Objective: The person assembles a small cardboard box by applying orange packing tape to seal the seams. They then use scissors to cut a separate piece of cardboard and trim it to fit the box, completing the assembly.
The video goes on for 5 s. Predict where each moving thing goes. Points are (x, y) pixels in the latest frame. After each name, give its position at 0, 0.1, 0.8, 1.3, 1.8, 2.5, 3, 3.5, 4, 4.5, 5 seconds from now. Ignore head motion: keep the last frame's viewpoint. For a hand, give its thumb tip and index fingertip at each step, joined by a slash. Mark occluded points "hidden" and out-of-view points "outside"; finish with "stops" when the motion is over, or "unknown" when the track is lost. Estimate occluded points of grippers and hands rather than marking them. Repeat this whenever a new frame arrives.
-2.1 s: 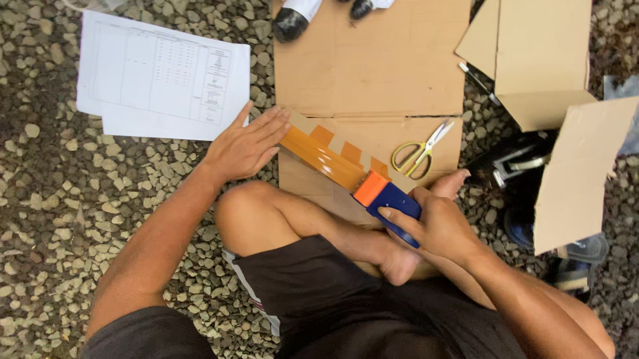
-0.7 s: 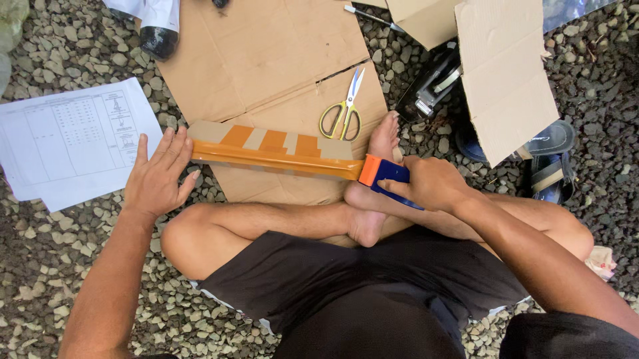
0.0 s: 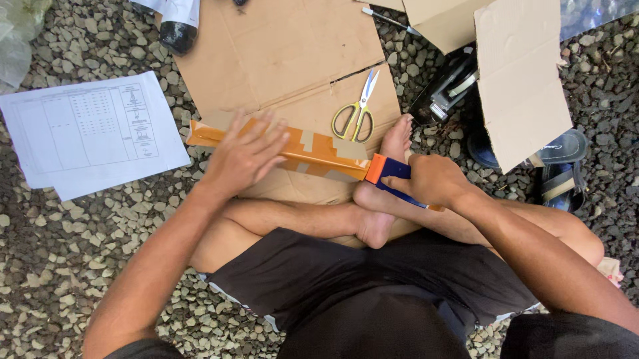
triangular cardboard box with orange tape: (280, 149) (268, 143) (279, 146) (274, 143) (282, 146) (279, 147) stops
orange and blue tape dispenser: (389, 176) (390, 175) (392, 175) (392, 175) (391, 174) (390, 173) (393, 172) (391, 165) (400, 177) (386, 165) (380, 138)
left hand: (281, 160)/(285, 136) (319, 165)/(327, 149) (356, 177)/(362, 156) (333, 177)/(330, 147) (289, 158)/(274, 143) (216, 150)/(192, 98) (356, 171)/(375, 154) (362, 167)/(366, 149) (363, 166)/(369, 148) (365, 156)/(377, 139) (366, 155)/(371, 136)
right hand: (385, 183)/(418, 179) (386, 183)/(419, 179) (386, 185)/(419, 183) (386, 185)/(416, 181) (387, 185)/(419, 181) (386, 183)/(417, 180) (386, 183)/(417, 182) (387, 177)/(413, 168) (394, 188)/(424, 180) (370, 151)/(396, 149) (381, 134)/(399, 133)

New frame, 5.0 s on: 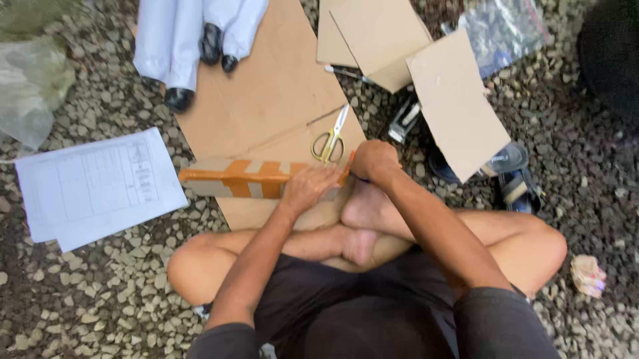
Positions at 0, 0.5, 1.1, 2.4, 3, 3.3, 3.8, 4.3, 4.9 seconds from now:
triangular cardboard box with orange tape: (262, 178) (260, 179) (259, 183) (259, 181) (385, 231) (374, 233) (371, 232) (371, 223) (377, 221)
orange and blue tape dispenser: (351, 165) (337, 87) (304, 102) stops
left hand: (342, 180)/(343, 163) (340, 189)/(338, 172) (335, 196)/(333, 173) (323, 197)/(326, 173) (356, 271)/(330, 228) (345, 265)/(334, 236) (344, 259)/(319, 241) (347, 255)/(332, 227) (332, 228)/(342, 192)
right hand: (353, 162)/(368, 161) (321, 101)/(345, 94) (352, 173)/(350, 151) (331, 190)/(330, 184) (366, 259)/(409, 175) (354, 261)/(398, 188) (351, 262)/(390, 190) (351, 253)/(348, 206) (361, 249)/(351, 222)

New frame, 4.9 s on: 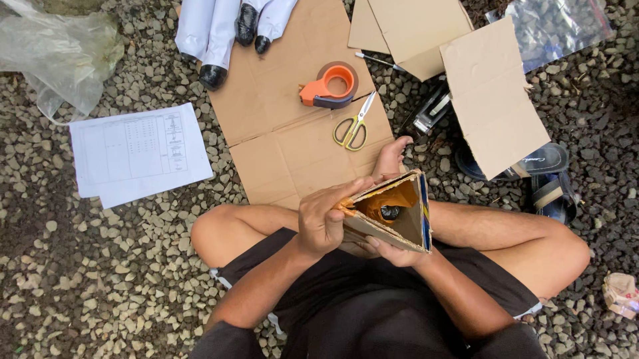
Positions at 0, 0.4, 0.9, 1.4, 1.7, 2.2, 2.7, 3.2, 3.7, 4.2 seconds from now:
triangular cardboard box with orange tape: (391, 211) (424, 174) (378, 201) (377, 199) (382, 191) (410, 183) (380, 201) (384, 199) (387, 212) (382, 216)
left hand: (343, 212)/(358, 178) (357, 201)/(358, 158) (306, 201)/(343, 168) (313, 224)/(329, 205) (298, 223)/(312, 206) (298, 236)/(303, 190) (358, 191)/(348, 162) (347, 171)/(349, 130) (353, 187)/(355, 145) (331, 259)/(337, 246)
right hand: (374, 239)/(367, 211) (463, 178)/(463, 150) (431, 148)/(403, 141) (436, 151)/(409, 141) (461, 150)/(435, 134) (481, 151)/(464, 128) (401, 193)/(389, 175) (410, 197)/(397, 170) (421, 205)/(404, 173) (412, 204)/(399, 173)

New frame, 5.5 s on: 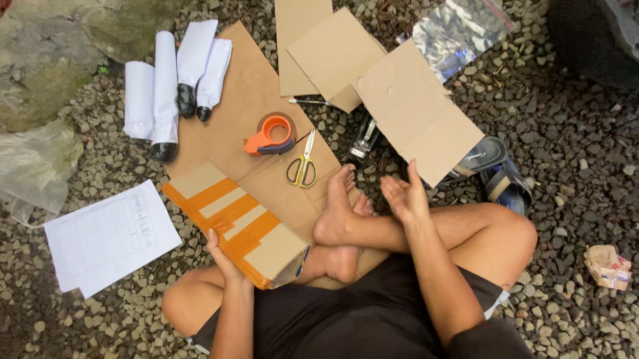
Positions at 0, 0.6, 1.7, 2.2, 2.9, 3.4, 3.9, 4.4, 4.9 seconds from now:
triangular cardboard box with orange tape: (235, 224) (187, 234) (301, 188) (320, 186) (290, 150) (306, 127) (313, 117) (322, 111) (333, 121)
creased cardboard sheet with torn edge: (416, 112) (356, 163) (323, 244) stops
left hand: (211, 231)/(226, 215) (151, 255)/(169, 221) (314, 224)/(279, 201) (281, 195)/(304, 181) (297, 176)/(274, 149) (303, 219)/(287, 191) (298, 195)/(285, 184) (296, 189)/(295, 183) (302, 209)/(276, 182)
right hand: (414, 157)/(393, 177) (425, 202)/(420, 200) (328, 251)/(334, 196) (338, 194)/(343, 185) (329, 172)/(313, 168) (330, 141)/(306, 136) (329, 139)/(306, 131) (334, 139)/(310, 132) (363, 141)/(333, 129)

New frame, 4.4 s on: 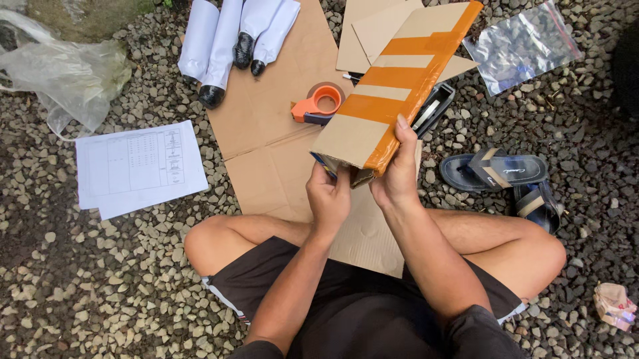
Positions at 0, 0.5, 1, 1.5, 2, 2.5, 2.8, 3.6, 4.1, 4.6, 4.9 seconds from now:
triangular cardboard box with orange tape: (394, 92) (403, 104) (412, 95) (402, 96) (417, 102) (476, 155) (480, 144) (501, 185) (485, 149) (475, 100) (491, 49)
creased cardboard sheet with torn edge: (367, 221) (367, 221) (367, 221) (367, 221) (365, 216) (370, 129) (368, 96) (365, 74) (358, 68) (338, 46) (329, 18)
left hand: (343, 164)/(342, 158) (347, 184)/(327, 152) (350, 167)/(348, 164) (344, 169)/(342, 157) (332, 221)/(310, 191) (328, 189)/(331, 170) (330, 165)/(359, 155) (333, 155)/(370, 138) (327, 144)/(359, 126) (316, 137)/(347, 118) (313, 115)/(345, 94)
right hand: (405, 121)/(378, 110) (431, 129)/(400, 112) (413, 136)/(391, 123) (399, 138)/(376, 122) (442, 140)/(409, 120) (384, 222)/(404, 188) (383, 214)/(384, 186) (392, 231)/(400, 182) (378, 214)/(382, 169) (369, 194)/(370, 156) (360, 165)/(377, 131)

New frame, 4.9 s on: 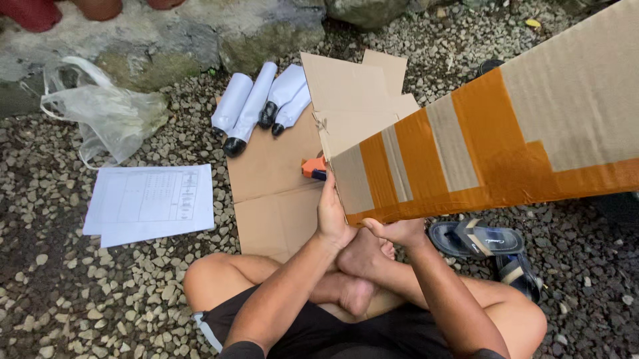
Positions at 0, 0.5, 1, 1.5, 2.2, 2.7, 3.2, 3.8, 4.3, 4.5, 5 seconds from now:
triangular cardboard box with orange tape: (469, 140) (459, 131) (408, 118) (409, 120) (398, 127) (356, 114) (327, 127) (307, 282) (405, 349) (399, 354) (431, 321)
creased cardboard sheet with torn edge: (354, 105) (355, 101) (354, 131) (350, 122) (421, 174) (397, 162) (374, 174) (341, 165) (334, 179) (336, 179) (326, 186)
left hand: (329, 172)/(356, 159) (325, 167)/(336, 160) (340, 222)/(332, 147) (357, 226)/(330, 145) (360, 226)/(321, 150) (337, 215)/(305, 165) (326, 218)/(323, 209) (316, 232)/(306, 197) (293, 213)/(289, 203) (299, 207)/(299, 201) (290, 207)/(297, 202)
right hand: (363, 220)/(379, 192) (348, 218)/(362, 190) (348, 210)/(423, 145) (344, 214)/(415, 148) (333, 224)/(403, 162) (336, 233)/(380, 155) (385, 200)/(393, 160) (340, 210)/(347, 192) (397, 220)/(382, 237) (402, 222)/(387, 231) (499, 352)/(468, 349)

